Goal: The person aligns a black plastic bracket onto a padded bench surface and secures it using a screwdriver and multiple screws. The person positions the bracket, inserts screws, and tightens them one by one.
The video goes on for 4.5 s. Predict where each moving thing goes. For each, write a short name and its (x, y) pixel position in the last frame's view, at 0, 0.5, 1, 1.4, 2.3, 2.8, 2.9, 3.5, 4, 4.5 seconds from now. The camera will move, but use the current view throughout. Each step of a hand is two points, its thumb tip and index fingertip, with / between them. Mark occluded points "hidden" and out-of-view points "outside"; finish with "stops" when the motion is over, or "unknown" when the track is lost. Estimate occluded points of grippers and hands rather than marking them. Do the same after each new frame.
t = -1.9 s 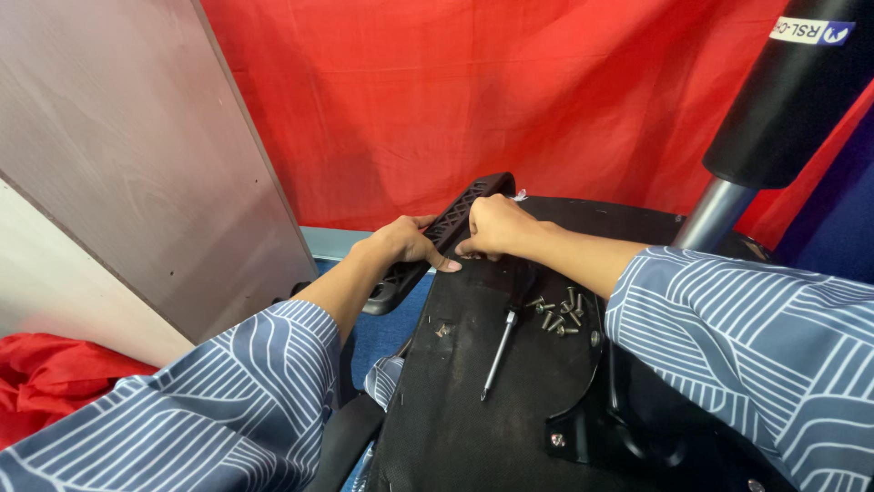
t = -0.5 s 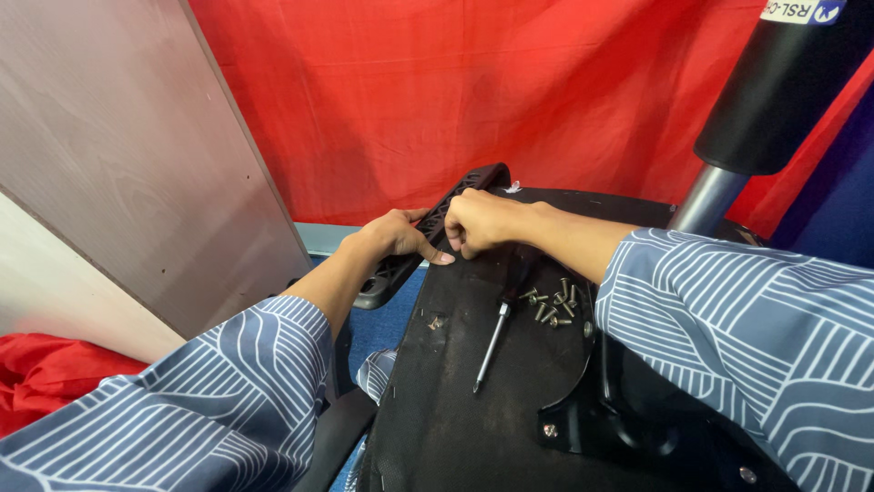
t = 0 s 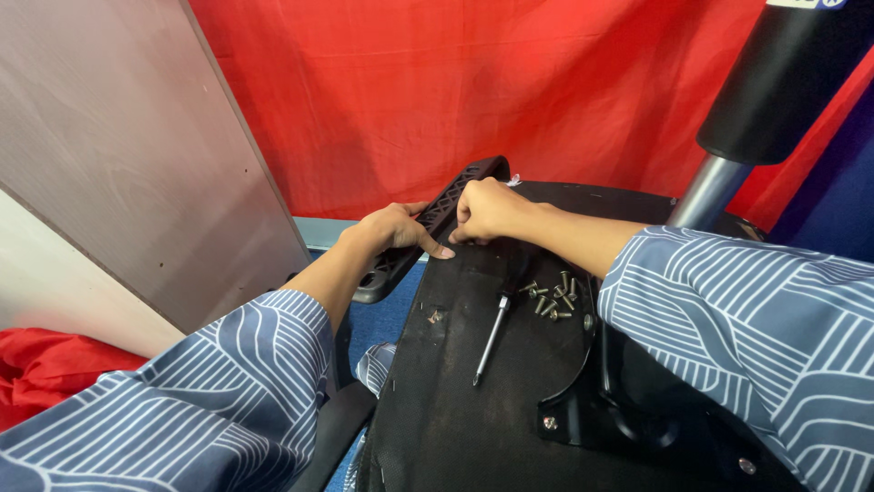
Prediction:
black plastic lattice bracket (armrest): (434, 215) (433, 215) (430, 220) (436, 206) (438, 207) (436, 213) (436, 210) (468, 223) (467, 243) (489, 232)
left hand: (445, 264)/(433, 207) (445, 264)/(435, 208) (450, 265)/(435, 197) (452, 255)/(451, 223) (454, 257)/(431, 199) (453, 260)/(427, 204) (452, 259)/(422, 204) (481, 257)/(456, 221) (462, 235)/(438, 203) (454, 327)/(449, 266)
right hand: (457, 240)/(473, 235) (467, 248)/(463, 236) (460, 245)/(448, 233) (462, 240)/(472, 233) (460, 236)/(464, 229) (462, 237)/(468, 223) (464, 224)/(472, 225) (458, 190)/(480, 203) (455, 215)/(487, 210) (536, 177)/(538, 183)

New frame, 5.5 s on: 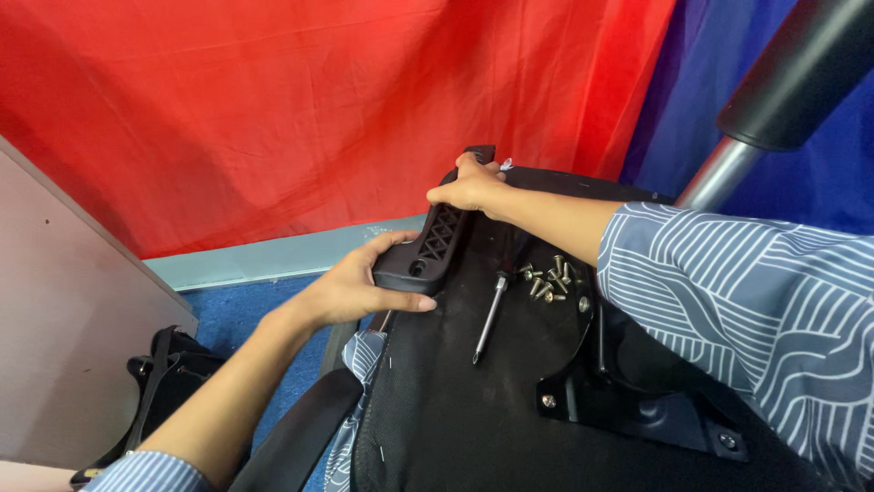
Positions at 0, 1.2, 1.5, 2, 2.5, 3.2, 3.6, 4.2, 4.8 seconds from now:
black plastic lattice bracket (armrest): (445, 221) (411, 204) (396, 202) (392, 197) (390, 199) (391, 199) (380, 200) (381, 200) (369, 190)
black-handled screwdriver: (501, 284) (501, 284) (501, 284) (501, 284) (501, 284) (501, 284) (501, 284) (501, 284) (480, 267)
left hand: (430, 306)/(421, 236) (400, 241)/(381, 237) (406, 228)/(366, 232) (401, 230)/(358, 215) (403, 230)/(357, 221) (398, 227)/(362, 210) (406, 258)/(373, 238) (405, 256)/(368, 230) (414, 230)/(401, 222)
right hand: (432, 203)/(467, 159) (441, 213)/(446, 207) (420, 219)/(429, 212) (414, 232)/(441, 228) (413, 223)/(428, 216) (423, 228)/(430, 220) (385, 212)/(420, 233) (410, 233)/(426, 227) (440, 221)/(470, 230)

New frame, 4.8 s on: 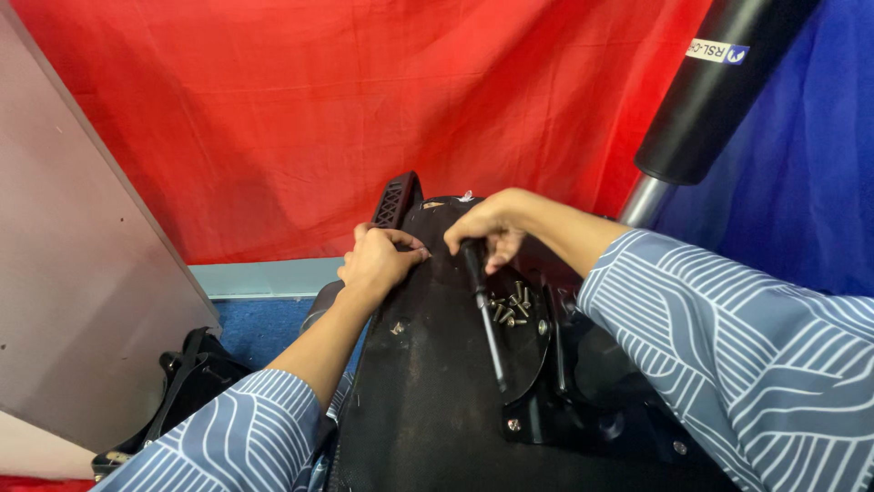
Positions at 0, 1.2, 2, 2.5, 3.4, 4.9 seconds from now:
black plastic lattice bracket (armrest): (386, 219) (398, 227) (362, 267) (412, 242) (418, 250) (444, 244)
black-handled screwdriver: (481, 298) (466, 161) (479, 144) (485, 155) (482, 148) (522, 251)
left hand: (426, 259)/(414, 250) (428, 255)/(417, 250) (391, 227)/(348, 253) (412, 238)/(387, 251) (410, 341)/(388, 244) (440, 316)/(419, 253)
right hand: (450, 252)/(478, 263) (456, 104)/(474, 116) (474, 89)/(491, 102) (458, 110)/(488, 108) (460, 105)/(490, 108) (484, 220)/(499, 224)

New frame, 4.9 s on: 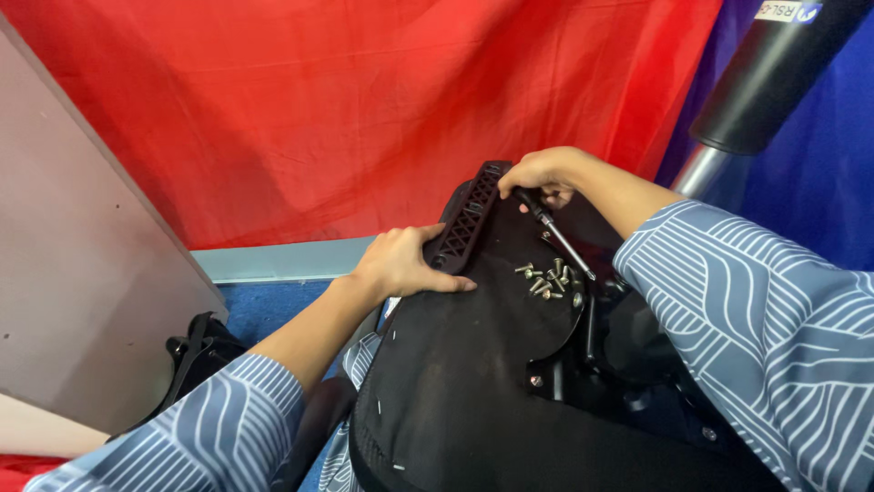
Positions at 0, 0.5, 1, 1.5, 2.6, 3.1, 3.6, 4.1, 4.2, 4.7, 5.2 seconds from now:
black plastic lattice bracket (armrest): (468, 219) (471, 215) (473, 224) (478, 227) (477, 212) (477, 212) (477, 212) (481, 197) (486, 188) (486, 218) (483, 223)
black-handled screwdriver: (549, 224) (547, 200) (548, 229) (534, 233) (566, 187) (595, 207) (586, 213) (554, 236) (553, 230) (549, 229) (562, 223)
silver screw: hidden hidden hidden hidden hidden hidden (555, 267) hidden hidden hidden (450, 246)
left hand: (465, 292)/(438, 229) (471, 286)/(434, 240) (473, 303)/(443, 244) (469, 310)/(448, 251) (556, 280)/(567, 272) (544, 283)/(550, 262) (536, 271)/(553, 259) (543, 249)/(552, 235) (540, 240)/(550, 225) (473, 253)/(494, 216) (449, 253)/(457, 223)
right hand: (503, 195)/(517, 198) (522, 177)/(516, 155) (478, 197)/(502, 200) (470, 211)/(518, 195) (529, 167)/(522, 167) (551, 246)/(565, 235) (541, 229)/(564, 226) (505, 227)/(531, 227) (502, 227)/(529, 225) (486, 231)/(511, 218) (482, 228)/(516, 209)

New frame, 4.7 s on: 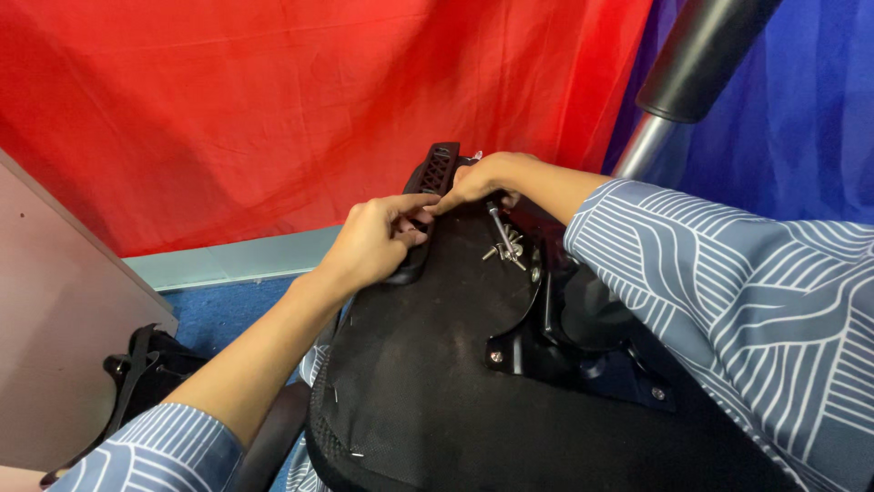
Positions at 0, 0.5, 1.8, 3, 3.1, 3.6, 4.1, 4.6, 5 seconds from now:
black-handled screwdriver: (492, 210) (503, 204) (496, 207) (432, 138) (424, 139) (403, 153) stops
silver screw: hidden (391, 229) (398, 250) (399, 258) (399, 258) (399, 258) (399, 258) (392, 250) (394, 252)
left hand: (415, 235)/(434, 198) (391, 237)/(398, 207) (391, 245)/(402, 230) (394, 252)/(405, 226) (393, 251)/(403, 228) (391, 253)/(405, 228) (400, 207)/(405, 190) (399, 208)/(410, 198) (416, 225)/(402, 206)
right hand: (430, 215)/(456, 203) (425, 212)/(460, 194) (423, 209)/(464, 205) (422, 104)/(439, 41) (415, 106)/(431, 36) (388, 149)/(395, 71) (382, 141)/(414, 104) (396, 142)/(397, 99) (382, 149)/(416, 133)

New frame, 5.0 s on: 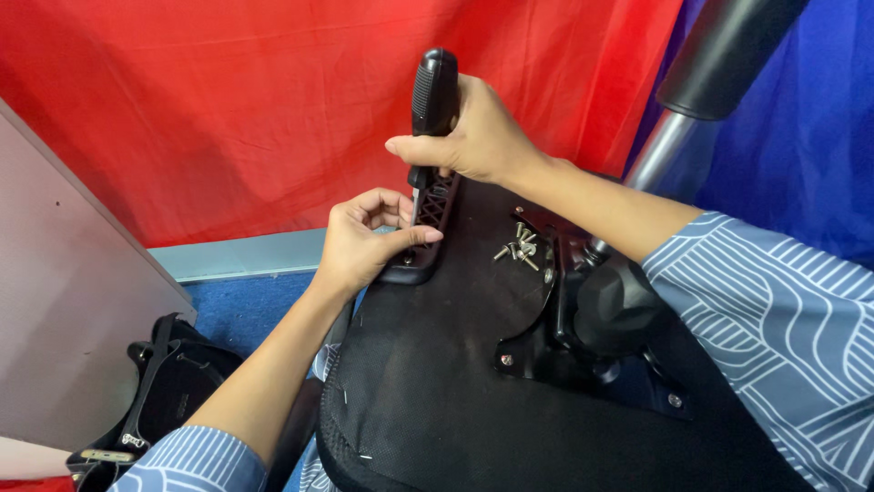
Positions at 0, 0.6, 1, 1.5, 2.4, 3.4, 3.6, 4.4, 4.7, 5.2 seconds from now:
black-handled screwdriver: (423, 160) (423, 149) (428, 127) (521, 184) (538, 216) (420, 151) (420, 151) (411, 156) (437, 163) (417, 154)
left hand: (431, 232)/(417, 211) (416, 214)/(435, 202) (396, 221)/(404, 219) (390, 272)/(394, 250) (397, 258)/(399, 251) (400, 247)/(410, 226) (416, 241)/(406, 215) (410, 233)/(422, 219) stops
right hand: (398, 152)/(435, 136) (410, 162)/(413, 121) (427, 125)/(435, 89) (483, 193)/(505, 193) (528, 251)/(534, 241) (398, 135)/(415, 143) (395, 149)/(412, 144) (404, 163)/(400, 130) (398, 177)/(415, 142) (416, 145)/(410, 112)

